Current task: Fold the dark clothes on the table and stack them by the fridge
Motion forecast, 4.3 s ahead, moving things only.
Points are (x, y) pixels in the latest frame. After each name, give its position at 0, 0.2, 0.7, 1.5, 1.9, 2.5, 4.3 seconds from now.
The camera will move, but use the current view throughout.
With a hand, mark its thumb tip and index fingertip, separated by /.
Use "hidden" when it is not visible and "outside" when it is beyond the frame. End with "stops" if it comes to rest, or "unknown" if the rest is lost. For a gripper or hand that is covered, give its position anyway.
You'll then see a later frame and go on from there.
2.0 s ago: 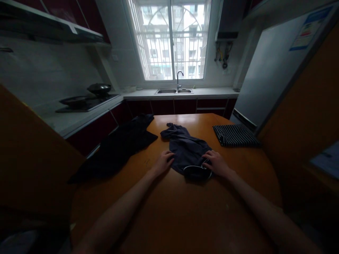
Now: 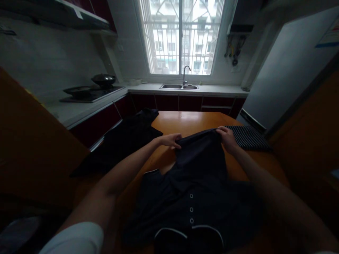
navy polo shirt with white trim: (197, 180) (196, 177) (194, 155) (194, 152) (195, 158) (195, 167) (191, 167)
left hand: (181, 149)/(181, 143) (174, 148)/(174, 144) (174, 121)/(172, 113) (162, 203)/(169, 195) (156, 198)/(157, 202) (181, 155)/(179, 147) (171, 121)/(168, 122)
right hand: (215, 131)/(216, 133) (225, 128)/(227, 129) (215, 115)/(217, 113) (235, 193)/(229, 188) (243, 201)/(241, 207) (208, 155)/(211, 148) (207, 132)/(209, 128)

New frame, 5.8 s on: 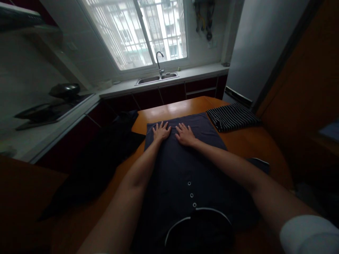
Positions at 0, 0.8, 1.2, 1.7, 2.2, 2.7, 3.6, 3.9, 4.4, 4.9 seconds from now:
left hand: (171, 127)/(167, 122) (170, 126)/(167, 122) (199, 140)/(200, 137) (228, 170)/(233, 163) (227, 170)/(230, 158) (225, 167)/(226, 156) unknown
right hand: (176, 134)/(177, 127) (247, 158)/(246, 155) (247, 162)/(254, 166) (254, 161)/(250, 153) (249, 165)/(246, 154) (236, 179)/(238, 164) (186, 188)/(180, 180) (187, 190)/(181, 184) (187, 189)/(182, 183) (186, 189)/(180, 181)

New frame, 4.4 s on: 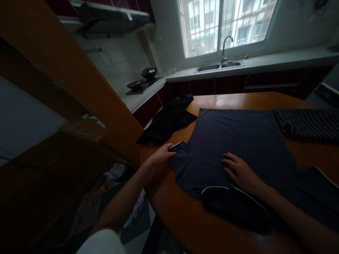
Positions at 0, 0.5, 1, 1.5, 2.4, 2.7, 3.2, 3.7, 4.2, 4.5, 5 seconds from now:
navy polo shirt with white trim: (235, 147) (234, 147) (235, 148) (234, 147) (231, 146) (230, 146) (229, 147) (229, 147) (227, 144) stops
left hand: (178, 153)/(176, 151) (178, 152)/(178, 143) (189, 157)/(192, 149) (177, 153)/(174, 153) (194, 141)/(195, 140) (204, 152)/(211, 145) (210, 157)/(209, 144) (211, 159)/(210, 145) (209, 156)/(209, 144) (207, 155)/(208, 143) (207, 150)/(210, 141)
right hand: (226, 168)/(221, 162) (225, 168)/(220, 159) (220, 171)/(215, 159) (222, 163)/(218, 157) (223, 164)/(218, 157) (224, 163)/(218, 157) (224, 164)/(218, 156) (225, 162)/(218, 155) (329, 168)/(326, 161) outside outside

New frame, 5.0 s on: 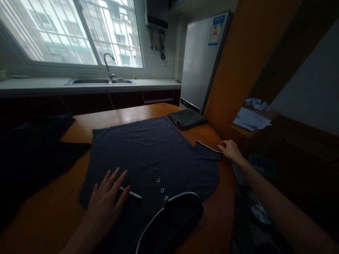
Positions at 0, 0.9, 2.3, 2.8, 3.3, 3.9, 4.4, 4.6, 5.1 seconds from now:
navy polo shirt with white trim: (149, 158) (149, 160) (151, 163) stops
left hand: (126, 186)/(126, 172) (128, 190)/(131, 177) (136, 196)/(127, 177) (152, 217)/(154, 208) (160, 209)/(164, 195) outside/(167, 219) outside/(160, 244) outside/(154, 246) (138, 227)/(139, 216)
right hand: (218, 146)/(220, 145) (192, 148)/(190, 151) (177, 155)/(178, 145) (183, 171)/(178, 171) (187, 211)/(174, 204) (200, 234)/(180, 204) (206, 205)/(191, 207) (205, 202)/(196, 207) (190, 186)/(196, 192)

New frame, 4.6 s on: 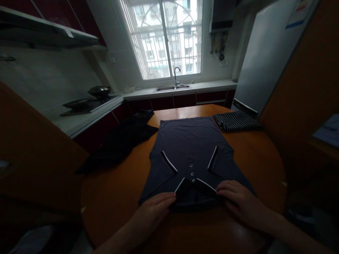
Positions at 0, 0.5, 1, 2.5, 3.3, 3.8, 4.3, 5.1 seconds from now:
left hand: (166, 206)/(178, 200) (172, 184)/(174, 179) (175, 203)/(184, 182) (143, 200)/(156, 194) (151, 159)/(152, 161) (160, 143)/(159, 145) (158, 140)/(158, 141) (170, 153)/(168, 144)
right hand: (226, 200)/(216, 198) (216, 181)/(222, 189) (217, 200)/(206, 178) (252, 190)/(238, 188) (233, 153)/(235, 156) (218, 138)/(218, 139) (219, 135)/(219, 135) (212, 140)/(213, 134)

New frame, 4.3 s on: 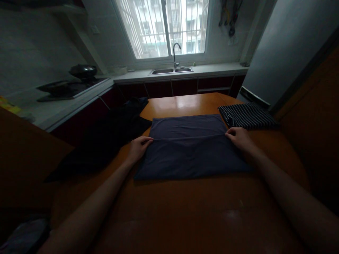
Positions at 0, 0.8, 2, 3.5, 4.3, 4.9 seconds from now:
navy polo shirt with white trim: (190, 145) (192, 145) (189, 190) (187, 156) (188, 155) (188, 159)
left hand: (152, 139)/(152, 139) (167, 155)/(164, 144) (106, 238)/(118, 233) (187, 156)/(187, 144) (183, 165)/(186, 151) (147, 148)/(142, 141)
right hand: (226, 134)/(226, 134) (217, 140)/(219, 132) (277, 206)/(264, 201) (189, 156)/(189, 144) (226, 141)/(230, 138) (195, 162)/(190, 152)

